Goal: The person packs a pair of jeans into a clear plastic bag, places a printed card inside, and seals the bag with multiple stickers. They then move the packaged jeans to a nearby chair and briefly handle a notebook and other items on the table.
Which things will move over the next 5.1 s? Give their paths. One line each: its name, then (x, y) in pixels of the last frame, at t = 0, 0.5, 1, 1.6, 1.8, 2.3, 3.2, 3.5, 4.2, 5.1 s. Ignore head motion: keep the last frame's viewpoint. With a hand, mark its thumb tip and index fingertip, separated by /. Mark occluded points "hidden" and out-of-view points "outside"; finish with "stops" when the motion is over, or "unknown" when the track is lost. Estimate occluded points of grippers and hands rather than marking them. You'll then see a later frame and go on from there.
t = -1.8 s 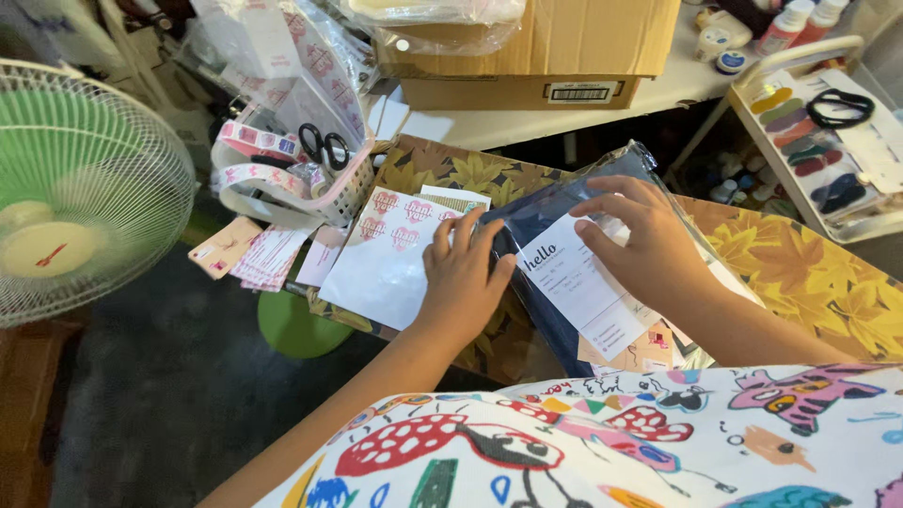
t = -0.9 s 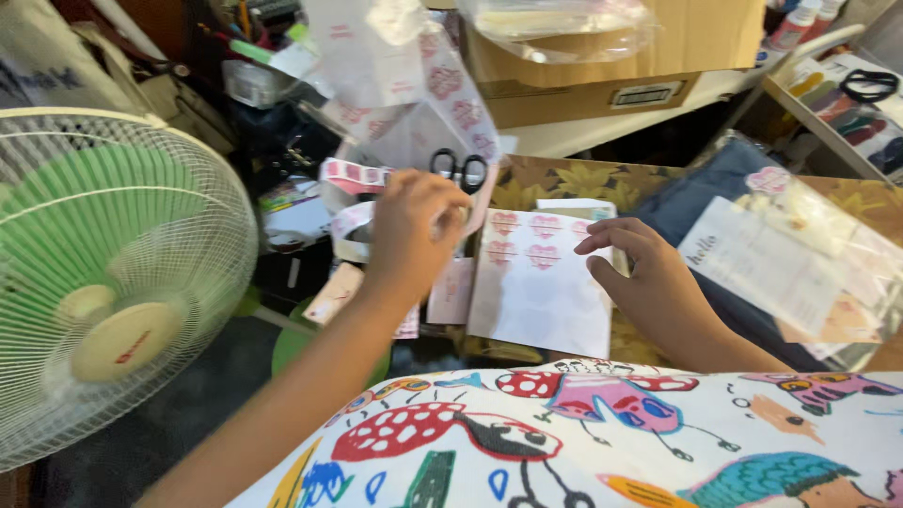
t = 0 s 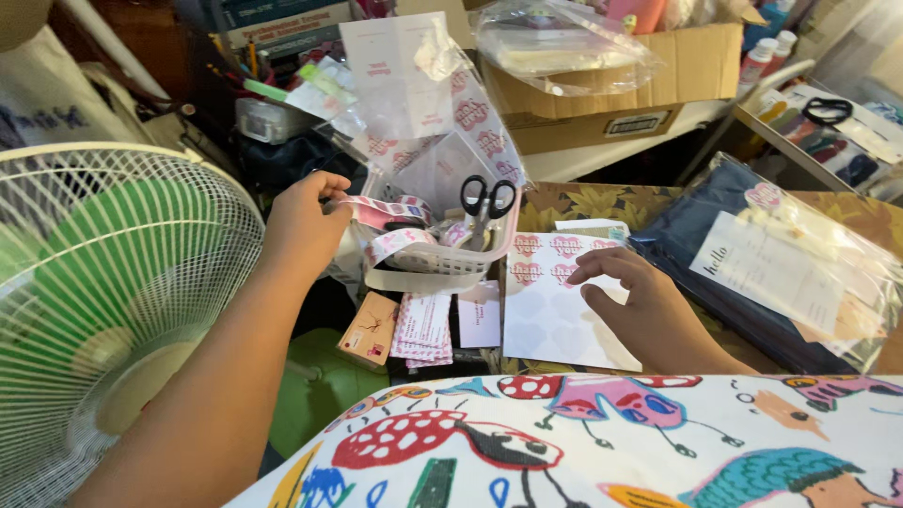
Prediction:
strip of multicolored stickers: (378, 207) (341, 254) (397, 272) (420, 218) (432, 234) (521, 235) (539, 263) (523, 257) (518, 260) (531, 263)
small teal sticker: hidden hidden hidden (484, 247) (501, 230) hidden hidden hidden hidden hidden
left hand: (349, 210)/(343, 186) (314, 250)/(310, 237) (359, 244)/(375, 205) (332, 205)/(327, 174) (376, 204)/(346, 187) (513, 263)/(484, 247) (513, 270)/(492, 261) (497, 257)/(473, 253) (489, 261)/(472, 205) (505, 274)/(491, 215)
right hand: (585, 295)/(575, 285) (513, 268)/(499, 263) (418, 296)/(393, 297) (531, 273)/(502, 269) (541, 250)/(518, 252) (528, 247)/(507, 249) (532, 271)/(512, 270) (528, 276)/(507, 257) (533, 281)/(506, 255) (541, 286)/(514, 266)

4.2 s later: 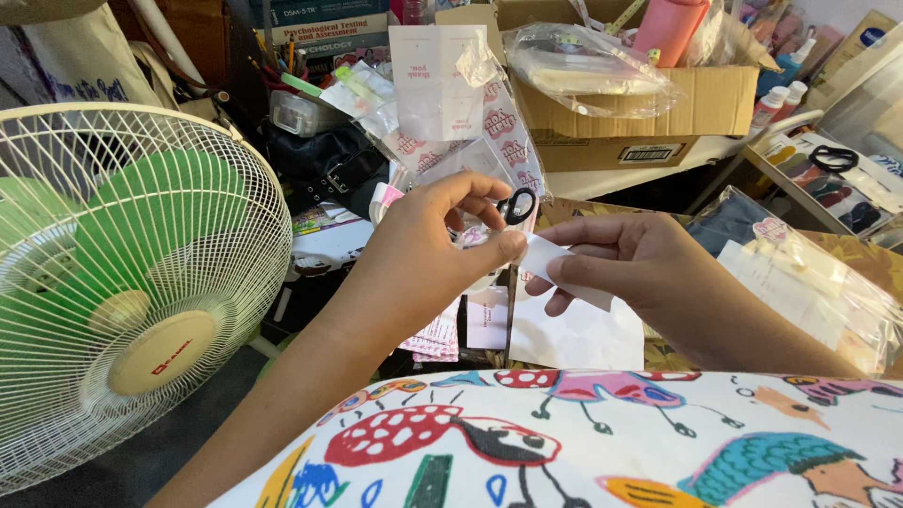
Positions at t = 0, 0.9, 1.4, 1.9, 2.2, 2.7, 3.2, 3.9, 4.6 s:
strip of multicolored stickers: (540, 257) (551, 262) (535, 248) (422, 213) stops
small teal sticker: hidden hidden hidden hidden (614, 209) (801, 197) (864, 226) (854, 246) (819, 246)
left hand: (524, 245)/(509, 196) (538, 256)/(526, 205) (501, 232)/(505, 190) (542, 203)/(542, 162) (599, 210)/(604, 174) (739, 201)/(741, 214) (804, 231)/(784, 237) (800, 249)/(788, 258) (791, 275)/(731, 248)
right hand: (559, 269)/(533, 247) (567, 274)/(540, 258) (580, 270)/(555, 254) (578, 253)/(584, 207) (617, 245)/(622, 220) (824, 214)/(811, 201) (870, 240)/(849, 229) (838, 247)/(817, 251) (808, 252)/(796, 251)

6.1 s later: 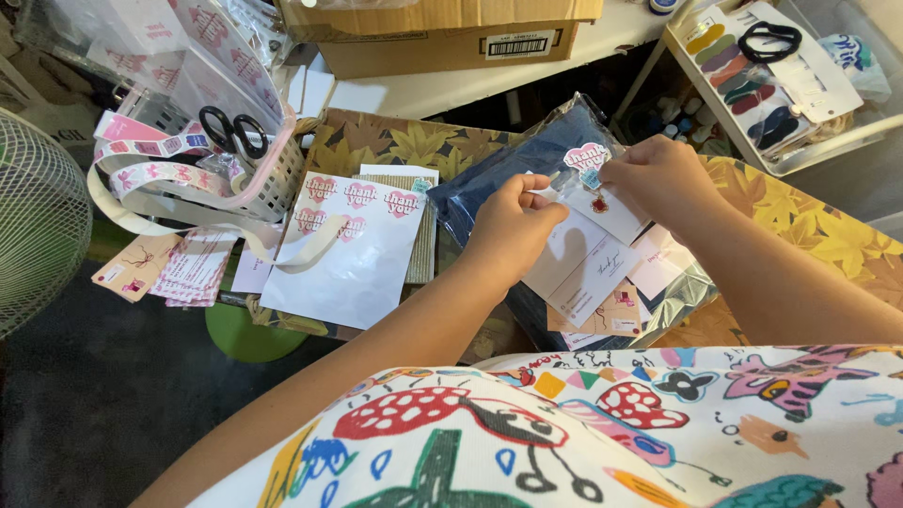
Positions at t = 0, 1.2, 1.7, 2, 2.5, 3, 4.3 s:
strip of pink bow stickers: (167, 175) (167, 175) (167, 175) (167, 175) (167, 175) (175, 189) (129, 176)
left hand: (565, 212)/(547, 184) (560, 213)/(548, 187) (540, 224)/(533, 197) (440, 200)/(447, 178) (137, 152)/(150, 143) (164, 220)/(142, 191) (77, 192)/(58, 157)
right hand: (604, 176)/(610, 185) (612, 174)/(635, 172) (618, 181)/(639, 145) (543, 180)/(568, 141) (314, 181)/(329, 146) (293, 220)/(307, 185) (155, 176)/(164, 187)

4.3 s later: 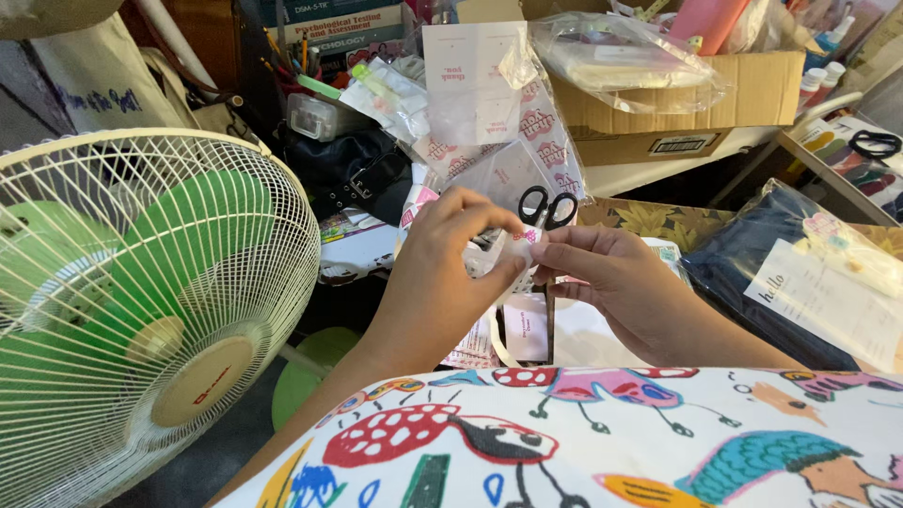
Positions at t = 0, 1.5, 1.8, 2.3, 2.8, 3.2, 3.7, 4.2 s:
strip of pink bow stickers: (525, 247) (524, 277) (522, 277) (526, 276) (528, 288) (531, 289) (545, 288) (470, 264)
small pink bow sticker: (532, 237) (527, 272) (523, 274) (526, 272) (521, 266) (516, 256) (500, 243) (546, 237)
left hand: (527, 261)/(513, 229) (522, 285)/(510, 271) (517, 284)/(508, 274) (521, 286)/(507, 271) (519, 287)/(502, 280) (517, 274)/(507, 251) (487, 245)/(489, 196) (541, 238)/(560, 199)
right hand: (545, 248)/(531, 258) (540, 283)/(522, 278) (535, 296)/(521, 287) (538, 291)/(524, 286) (541, 304)/(526, 293) (548, 299)/(528, 290) (555, 293)/(552, 278) (554, 272)/(558, 238)

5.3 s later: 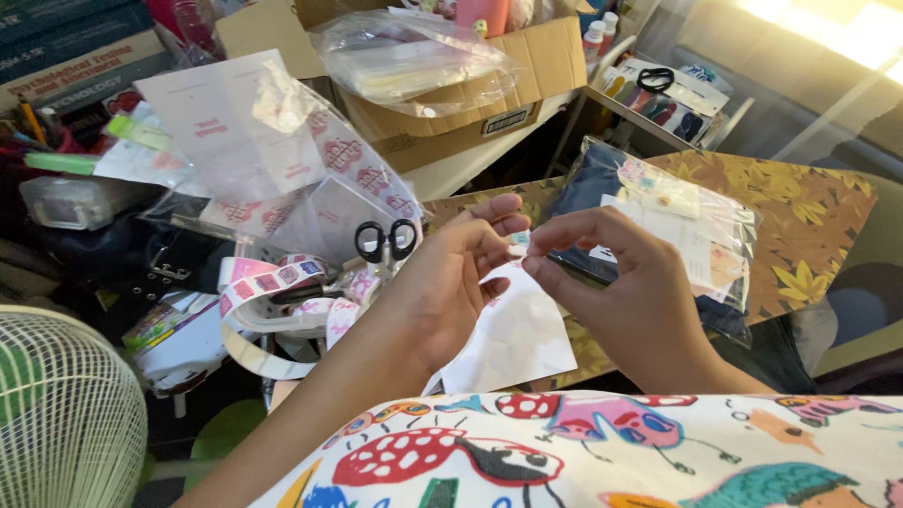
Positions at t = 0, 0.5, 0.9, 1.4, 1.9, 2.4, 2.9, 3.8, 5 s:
small pink bow sticker: (518, 251) (658, 197) (723, 184) (724, 199) (716, 210) (735, 205) (741, 199) (649, 187) (644, 192)
left hand: (501, 239)/(513, 209) (651, 190)/(642, 202) (729, 182)/(704, 185) (729, 195)/(706, 205) (728, 205)/(706, 217) (742, 198)/(719, 210) (753, 204)/(730, 202) (698, 244)/(642, 228) (693, 243)/(653, 232)
right hand: (535, 266)/(546, 248) (714, 195)/(689, 180) (773, 183)/(736, 176) (745, 188)/(719, 194) (734, 196)/(700, 196) (754, 201)/(723, 191) (757, 199)/(736, 208) (665, 175)/(649, 184) (655, 186)/(643, 195)

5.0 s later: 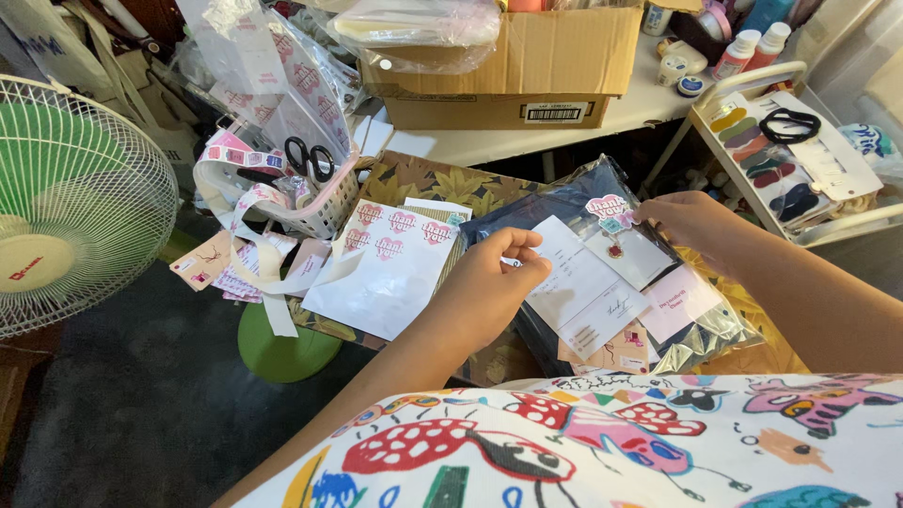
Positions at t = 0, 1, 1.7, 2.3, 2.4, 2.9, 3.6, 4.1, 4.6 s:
jeans in clear plastic bag with cards: (607, 275) (607, 275) (598, 286) (657, 277) (658, 282) (646, 250) stops
strip of multicolored stickers: (243, 157) (243, 157) (243, 157) (243, 157) (243, 157) (243, 157) (243, 157) (253, 169) (198, 163)
left hand: (546, 268)/(538, 245) (548, 274)/(540, 252) (522, 281)/(512, 278) (577, 256)/(592, 282) (542, 267)/(552, 276) (250, 173)/(255, 166) (214, 108)/(240, 108) (230, 151)/(237, 161) (195, 145)/(199, 153)
right hand: (637, 215)/(632, 223) (618, 249)/(619, 204) (665, 291)/(669, 301) (578, 318)/(570, 304) (576, 336)/(567, 321) (539, 241)/(524, 236) (298, 230)/(303, 226) (286, 217)/(295, 215) (207, 155)/(237, 166)

